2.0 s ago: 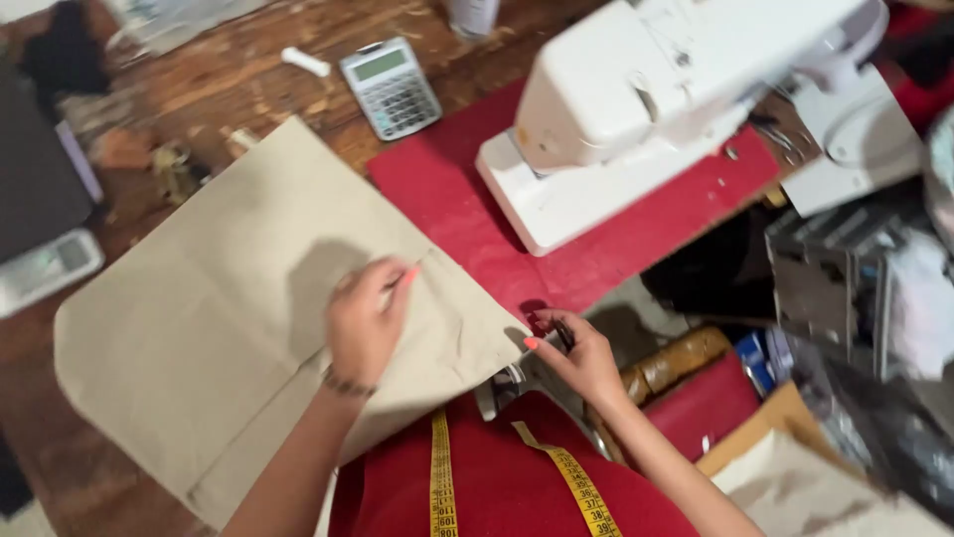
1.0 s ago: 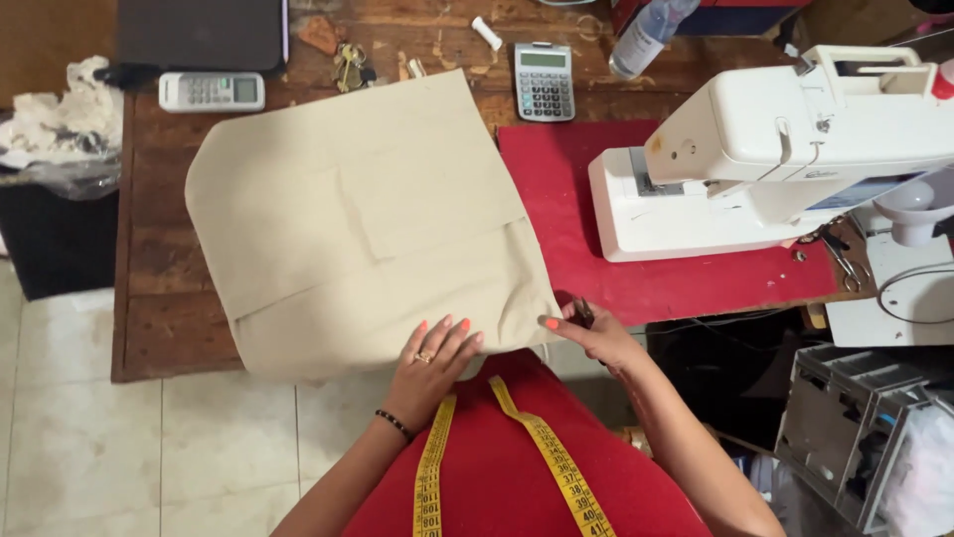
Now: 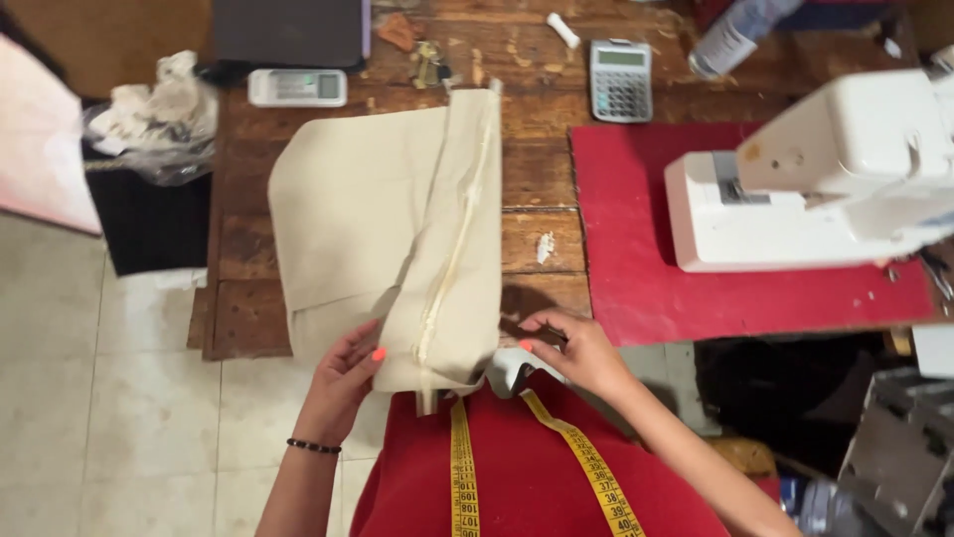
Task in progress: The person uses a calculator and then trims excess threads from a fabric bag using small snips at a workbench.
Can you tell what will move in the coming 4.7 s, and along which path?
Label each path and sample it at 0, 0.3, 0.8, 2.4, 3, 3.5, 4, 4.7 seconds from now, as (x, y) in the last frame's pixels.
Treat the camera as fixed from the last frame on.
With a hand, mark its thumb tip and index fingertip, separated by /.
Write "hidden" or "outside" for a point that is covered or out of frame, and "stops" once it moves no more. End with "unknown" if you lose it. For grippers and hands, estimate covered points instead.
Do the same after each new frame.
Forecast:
beige fabric zipper bag: (391, 246) (390, 250) (374, 251) outside (243, 69) (468, 196) (478, 205) (481, 204)
small blue-handled thread snips: (465, 251) (452, 185) hidden hidden outside (689, 153) (652, 347) (639, 374)
left hand: (379, 355)/(375, 323) (413, 379)/(409, 355) (336, 390)/(339, 360) unknown
right hand: (526, 346)/(525, 327) (487, 183)/(438, 170) (497, 73)/(481, 63) unknown

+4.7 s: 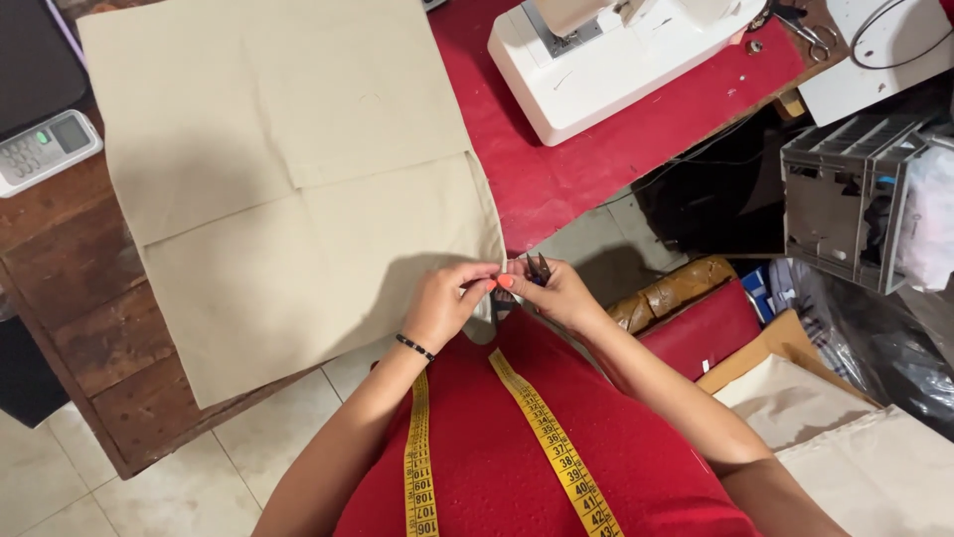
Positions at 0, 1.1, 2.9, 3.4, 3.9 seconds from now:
beige fabric zipper bag: (295, 182) (296, 187) (292, 221) (292, 221) (307, 209)
small blue-handled thread snips: (537, 270) (557, 265) hidden hidden (528, 226)
right hand: (497, 279)/(506, 278) (536, 275)/(537, 268) unknown

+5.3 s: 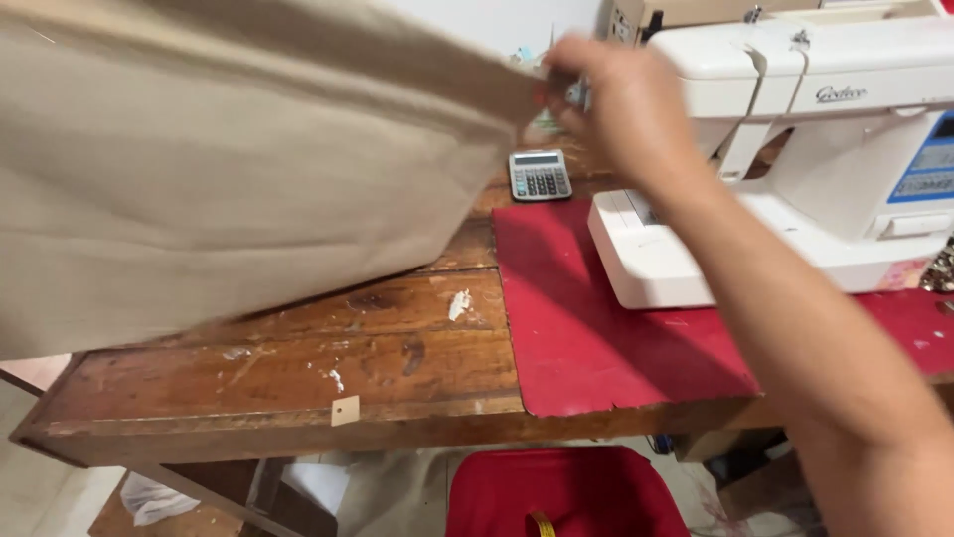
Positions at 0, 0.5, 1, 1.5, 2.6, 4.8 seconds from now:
beige fabric zipper bag: (224, 164) (280, 234) (341, 310) (387, 342) (354, 333) (369, 363)
small blue-handled thread snips: hidden hidden outside outside outside (659, 417)

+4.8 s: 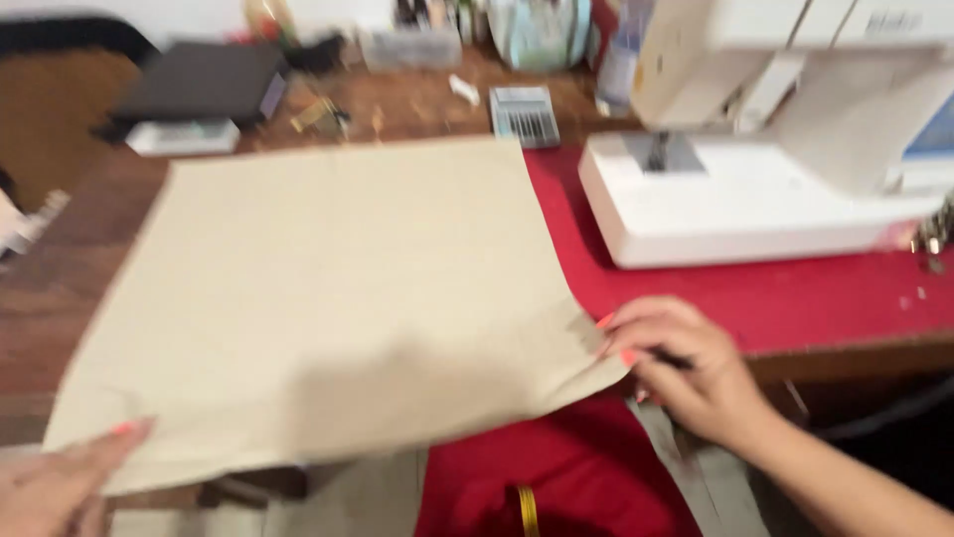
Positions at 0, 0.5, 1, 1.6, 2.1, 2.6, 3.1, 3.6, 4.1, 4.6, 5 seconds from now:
beige fabric zipper bag: (340, 306) (373, 307) (388, 314) (397, 303) (418, 309) (453, 310) (464, 314) (460, 315) (465, 309) stops
small blue-handled thread snips: (668, 358) (644, 407) (677, 439) (693, 448) (709, 448) (731, 450) (712, 457) (690, 471) stops
left hand: (82, 514)/(141, 425) (572, 479)/(573, 460) (603, 427)/(611, 419) (603, 435)/(627, 420) (624, 443)/(659, 415) (667, 410)/(682, 402) (672, 406)/(685, 400) (665, 413)/(682, 407) (663, 416)/(680, 411) stops
right hand: (624, 354)/(604, 351) (629, 413)/(609, 413) (639, 418)/(646, 411) (637, 436)/(645, 421) (654, 433)/(668, 420) (693, 452)/(698, 424) (733, 463)/(699, 440) (702, 451)/(671, 475) (696, 448)/(678, 474) stops

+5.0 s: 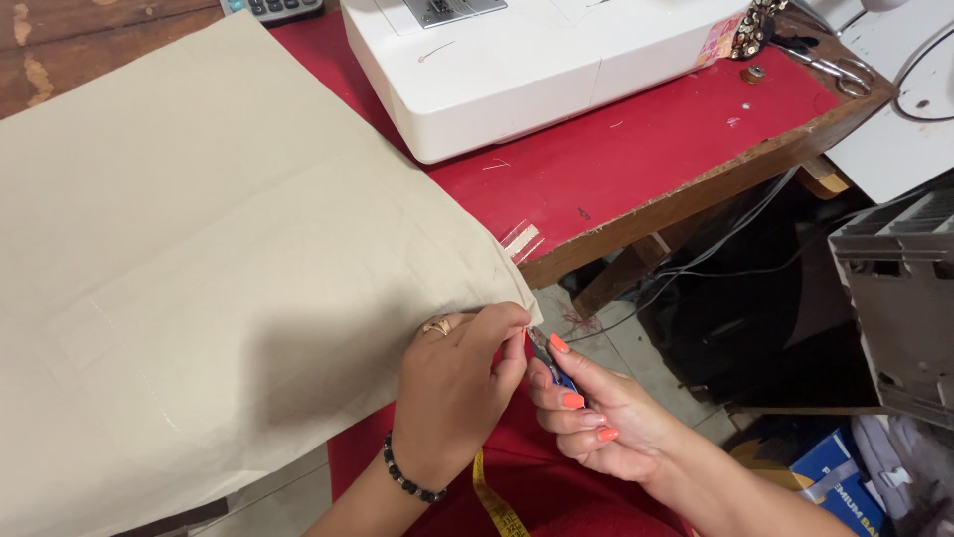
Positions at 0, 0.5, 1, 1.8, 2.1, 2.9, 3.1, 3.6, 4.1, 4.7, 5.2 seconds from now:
beige fabric zipper bag: (197, 291) (197, 290) (199, 288) (209, 287) (213, 289) (217, 292) (230, 226) (325, 131) (292, 155) stops
small blue-handled thread snips: (553, 368) (549, 363) (551, 371) (588, 324) (589, 323) (635, 283) (672, 230) (679, 194) (654, 207) (619, 270) (618, 263)
left hand: (504, 333)/(521, 324) (502, 332)/(518, 328) (505, 328)/(520, 323) (512, 327)/(526, 314) (504, 329)/(513, 324) (556, 286)/(554, 270) (600, 239)/(585, 251) (611, 206)/(593, 219) (586, 208)/(556, 220) stops
right hand: (556, 344)/(548, 381) (550, 346)/(560, 382) (556, 349)/(553, 390) (532, 333)/(536, 334) (535, 332)/(542, 334) (575, 297)/(587, 301) (620, 244)/(630, 244) (635, 203)/(644, 202) (604, 213)/(611, 221) (622, 247)/(589, 291) (622, 236)/(600, 283)

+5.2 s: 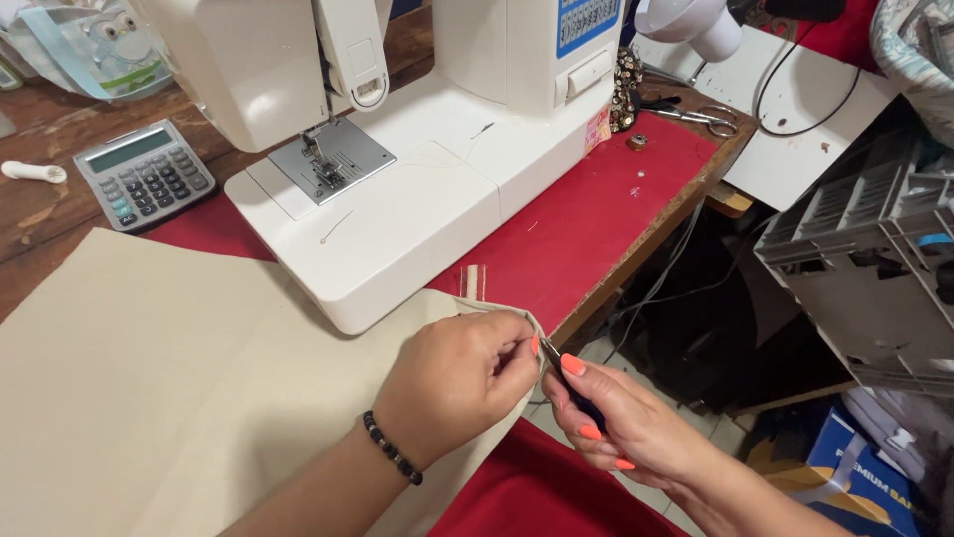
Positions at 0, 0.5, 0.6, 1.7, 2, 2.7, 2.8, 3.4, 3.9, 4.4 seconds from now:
beige fabric zipper bag: (194, 403) (198, 402) (199, 400) (201, 406) (203, 401) (204, 399) (205, 398) (208, 394) (209, 391) (204, 404)
small blue-handled thread snips: (569, 383) (572, 381) (573, 380) (592, 347) (597, 338) (591, 330) (589, 333) (565, 338) (602, 340) (576, 384)
right hand: (565, 355)/(559, 407) (562, 352)/(566, 402) (562, 351)/(568, 401) (586, 383)/(570, 410) (553, 345)/(558, 354) (549, 338)/(548, 334) (549, 343)/(547, 340) (546, 349)/(544, 323) (616, 311)/(551, 335) (571, 363)/(557, 407)

